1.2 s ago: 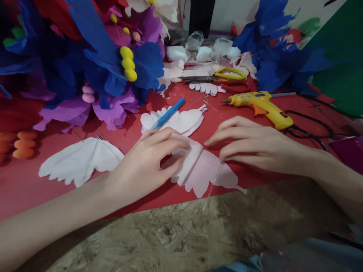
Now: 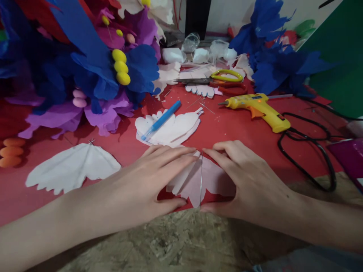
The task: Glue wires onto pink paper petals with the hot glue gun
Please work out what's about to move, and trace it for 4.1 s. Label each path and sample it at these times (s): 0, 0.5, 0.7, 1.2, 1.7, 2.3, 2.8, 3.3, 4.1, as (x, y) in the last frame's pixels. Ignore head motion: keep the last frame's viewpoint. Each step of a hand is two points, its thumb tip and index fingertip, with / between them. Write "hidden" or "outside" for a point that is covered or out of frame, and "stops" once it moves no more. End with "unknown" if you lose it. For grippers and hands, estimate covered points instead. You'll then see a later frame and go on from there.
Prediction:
pale pink paper petal cutout: (197, 178) (199, 179) (200, 180) (198, 185) (196, 190) (194, 181) (191, 181) (198, 180) (192, 184)
thin metal wire: (201, 180) (204, 181) (206, 180) (206, 182) (204, 183) (192, 181) (192, 180) (189, 162) (194, 185)
left hand: (178, 193)/(199, 158) (189, 199)/(200, 167) (190, 197)/(197, 167) (180, 209)/(193, 185) (191, 215)/(187, 186) (182, 194)/(182, 178) (191, 200)/(186, 171) (182, 192)/(201, 179) (195, 205)/(194, 156)
right hand: (196, 205)/(203, 152) (198, 215)/(204, 152) (199, 215)/(205, 150) (200, 217)/(203, 152) (200, 219)/(202, 153) (191, 214)/(187, 150) (214, 193)/(195, 189) (212, 192)/(200, 191) (214, 191)/(197, 189)

